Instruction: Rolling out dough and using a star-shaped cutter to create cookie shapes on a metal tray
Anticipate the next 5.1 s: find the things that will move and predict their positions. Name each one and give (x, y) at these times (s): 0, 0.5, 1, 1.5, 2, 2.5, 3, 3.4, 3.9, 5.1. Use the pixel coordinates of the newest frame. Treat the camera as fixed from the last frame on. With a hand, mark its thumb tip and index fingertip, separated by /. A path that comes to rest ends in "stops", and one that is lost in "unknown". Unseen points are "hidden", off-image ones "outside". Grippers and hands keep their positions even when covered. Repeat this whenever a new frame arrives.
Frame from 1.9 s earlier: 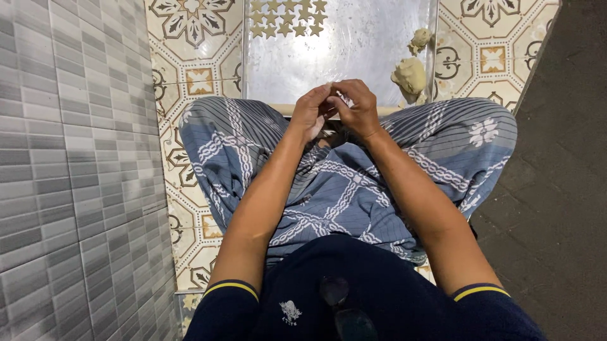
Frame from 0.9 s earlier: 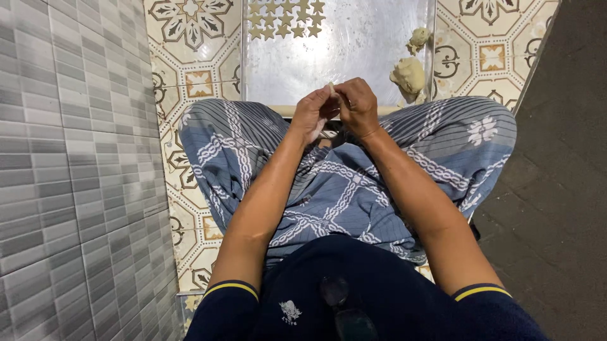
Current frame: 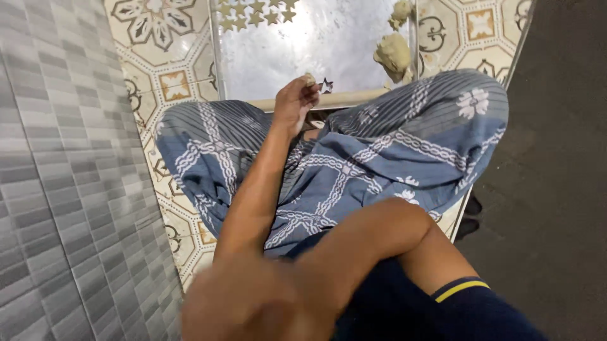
left hand: (306, 78)/(310, 80) (304, 78)/(307, 81) (308, 82)/(313, 83) (309, 78)/(319, 77) (312, 88)/(317, 91) (310, 79)/(318, 79) (305, 77)/(314, 74) (310, 80)/(318, 77) (311, 85)/(323, 77) (307, 78)/(320, 81)
right hand: (268, 217)/(250, 213) (287, 114)/(292, 98) (311, 86)/(314, 75) (310, 86)/(311, 80) (311, 87)/(311, 82) (311, 80)/(315, 76) (307, 85)/(311, 77) (309, 86)/(313, 83) (311, 81)/(310, 74) (309, 92)/(309, 81)

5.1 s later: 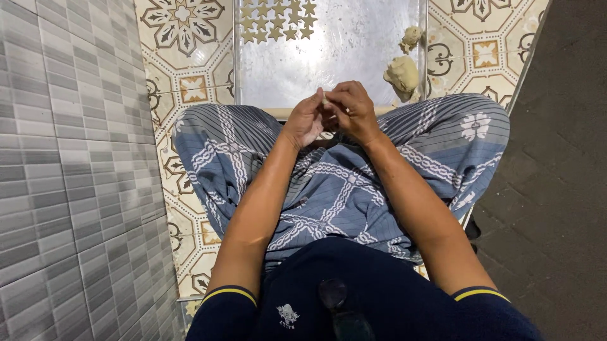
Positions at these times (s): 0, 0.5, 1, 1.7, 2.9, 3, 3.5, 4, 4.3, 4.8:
right hand: (323, 104)/(324, 95) (323, 104)/(331, 94) (325, 98)/(328, 91) (329, 98)/(332, 97) (325, 99)/(327, 91) (325, 98)/(327, 93) (331, 94)/(333, 93) (323, 99)/(328, 98) stops

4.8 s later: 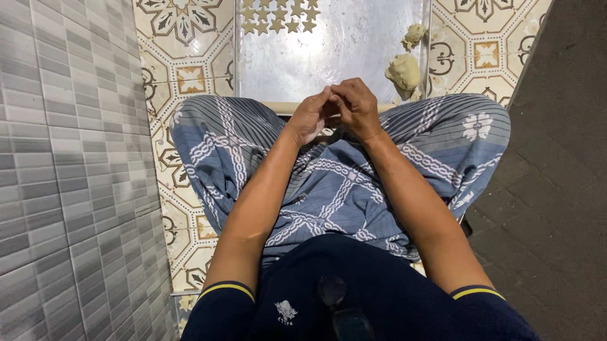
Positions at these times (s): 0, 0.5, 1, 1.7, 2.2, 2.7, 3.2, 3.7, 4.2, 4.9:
left hand: (329, 89)/(337, 101) (335, 98)/(343, 101) (328, 88)/(336, 101) (331, 88)/(342, 95) (335, 95)/(336, 105) (329, 85)/(341, 96) (334, 90)/(342, 104) (330, 91)/(337, 85) (331, 91)/(331, 85) (334, 95)/(330, 85)
right hand: (329, 95)/(331, 88) (327, 102)/(330, 96) (329, 96)/(331, 90) (331, 91)/(331, 91) (326, 102)/(329, 94) (332, 90)/(329, 86) (333, 97)/(336, 97) (336, 92)/(340, 87) (331, 95)/(334, 89) (341, 94)/(340, 87)

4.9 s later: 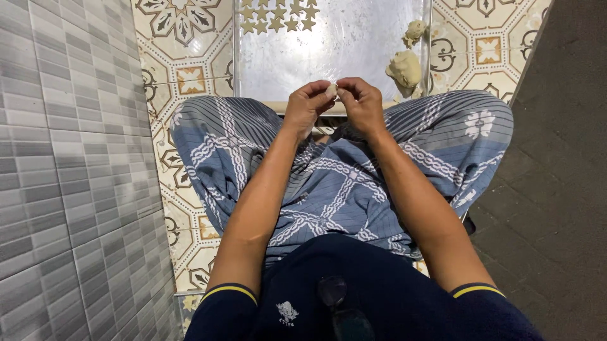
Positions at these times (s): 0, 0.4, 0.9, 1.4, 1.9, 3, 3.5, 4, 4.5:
left hand: (333, 93)/(329, 83) (333, 93)/(328, 85) (332, 92)/(329, 88) (329, 91)/(328, 88) (330, 93)/(332, 91) (326, 86)/(334, 97) (332, 90)/(337, 101) stops

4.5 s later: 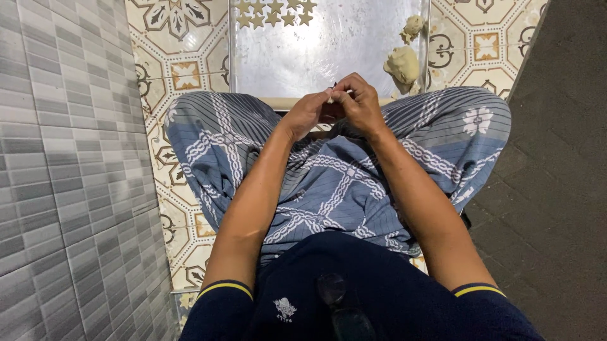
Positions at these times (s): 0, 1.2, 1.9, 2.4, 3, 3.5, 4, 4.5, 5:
small piece of dough: (330, 94) (323, 70) (325, 78) (324, 80) (323, 82) (325, 80) (322, 74) (321, 69) (324, 78)
metal star cookie cutter: (334, 86) (348, 65) hidden hidden hidden hidden hidden hidden hidden
left hand: (329, 90)/(338, 99) (329, 73)/(323, 69) (328, 85)/(325, 77) (327, 86)/(324, 78) (327, 88)/(323, 79) (327, 87)/(324, 78) (327, 80)/(321, 71) (325, 76)/(320, 66) (325, 83)/(324, 74)
right hand: (331, 91)/(334, 91) (351, 73)/(352, 56) (388, 78)/(389, 72) (413, 62)/(410, 53) (382, 75)/(379, 64) (380, 83)/(380, 84) (375, 93)/(368, 94) (376, 101)/(368, 104) (359, 95)/(351, 86)

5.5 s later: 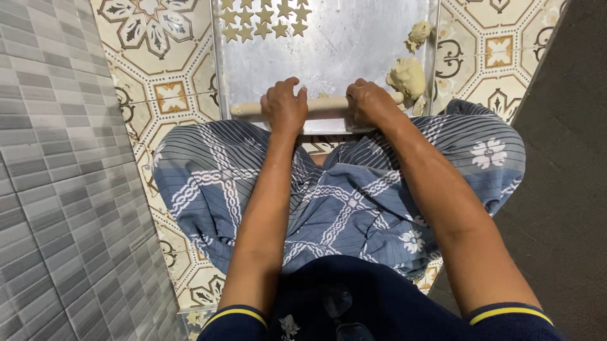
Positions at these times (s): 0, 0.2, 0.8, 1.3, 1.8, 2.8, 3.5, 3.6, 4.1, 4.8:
wooden rolling pin: (318, 105) (317, 99) (317, 100) (318, 100) (315, 93) (313, 99) (312, 92) (312, 88) (310, 88) (309, 99)
left hand: (303, 91)/(298, 83) (312, 110)/(293, 86) (304, 109)/(293, 95) (315, 104)/(286, 82) (288, 79)/(283, 72) (282, 89)/(276, 85) (283, 79)/(279, 68) (282, 72)/(279, 61) (284, 70)/(276, 54) (286, 86)/(270, 69)
right hand: (358, 108)/(348, 94) (357, 107)/(351, 94) (341, 108)/(344, 88) (340, 80)/(349, 64) (340, 70)/(346, 52) (337, 78)/(343, 61) (332, 67)/(338, 45) (332, 60)/(337, 37) (337, 64)/(339, 45) (335, 82)/(341, 61)

